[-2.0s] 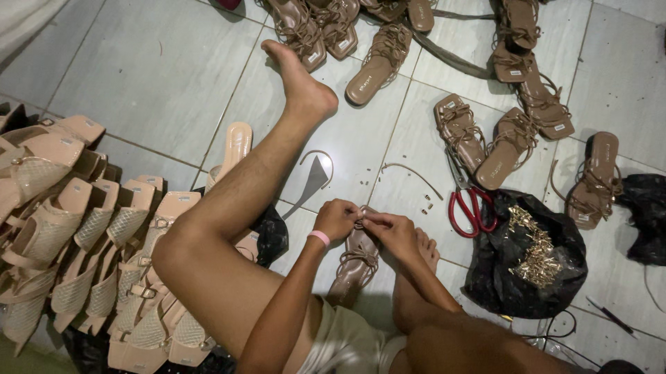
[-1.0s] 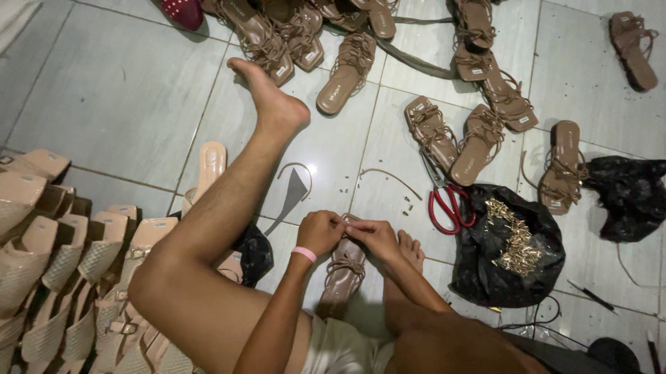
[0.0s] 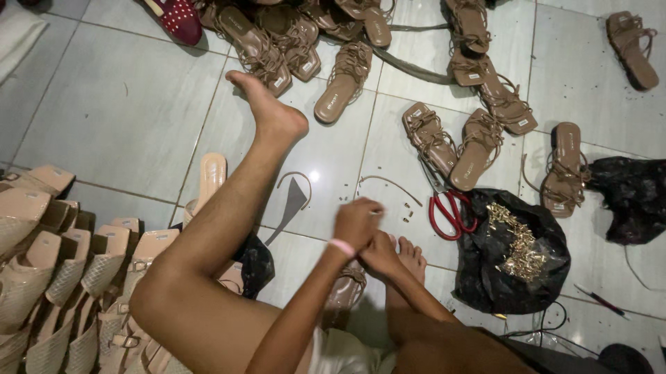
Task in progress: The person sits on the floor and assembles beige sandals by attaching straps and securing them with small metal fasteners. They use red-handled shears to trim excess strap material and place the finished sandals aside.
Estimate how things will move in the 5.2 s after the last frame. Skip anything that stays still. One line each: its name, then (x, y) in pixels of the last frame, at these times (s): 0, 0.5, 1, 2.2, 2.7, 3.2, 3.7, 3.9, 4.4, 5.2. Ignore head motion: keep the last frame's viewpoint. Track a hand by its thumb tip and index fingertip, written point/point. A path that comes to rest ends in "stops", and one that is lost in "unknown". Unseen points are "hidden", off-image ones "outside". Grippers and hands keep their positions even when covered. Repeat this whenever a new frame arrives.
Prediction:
left hand: (381, 215)/(380, 210) (405, 215)/(405, 215) (303, 228)/(306, 224) (339, 238)/(341, 237) stops

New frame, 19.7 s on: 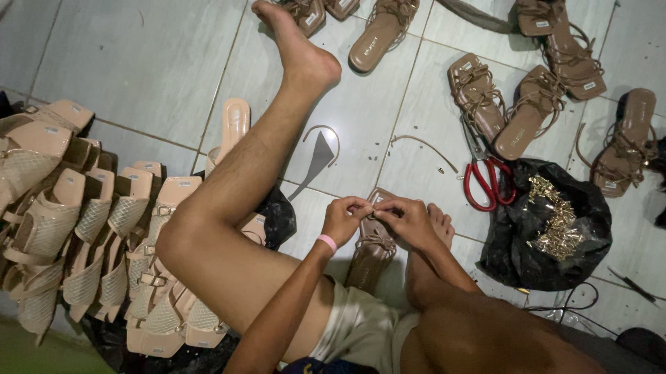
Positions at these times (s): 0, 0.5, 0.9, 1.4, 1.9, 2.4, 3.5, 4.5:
left hand: (370, 209)/(369, 207) (370, 206)/(369, 202) (369, 208)/(368, 204) (369, 206)/(370, 201) (370, 209)/(370, 204) (367, 206)/(368, 200) (354, 201)/(354, 188) outside
right hand: (377, 213)/(377, 206) (379, 214)/(380, 202) (378, 214)/(379, 205) (378, 213)/(377, 203) (379, 211)/(377, 202) (377, 216)/(379, 203) (394, 202)/(395, 192) (391, 169)/(395, 161)

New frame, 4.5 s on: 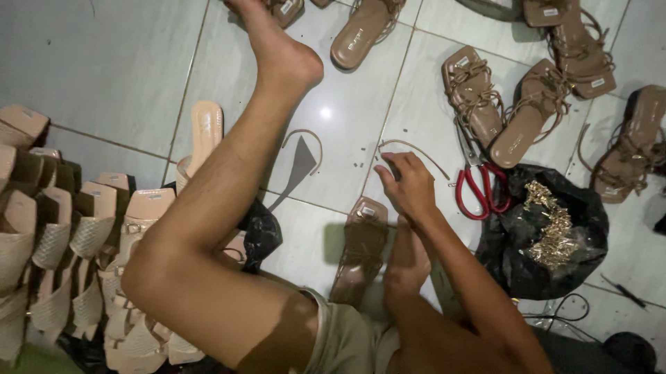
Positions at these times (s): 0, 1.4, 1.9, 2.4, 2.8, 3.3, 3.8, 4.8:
left hand: outside (375, 216)/(371, 211) (374, 215)/(369, 210) (376, 215)/(371, 212) (375, 216)/(371, 211) (379, 215)/(376, 209) stops
right hand: (380, 170)/(384, 161) (387, 209)/(386, 210) (384, 210)/(384, 211) (429, 179)/(433, 171) (406, 195)/(409, 189) (400, 209)/(397, 206) (395, 212)/(392, 210) (390, 217)/(387, 211)

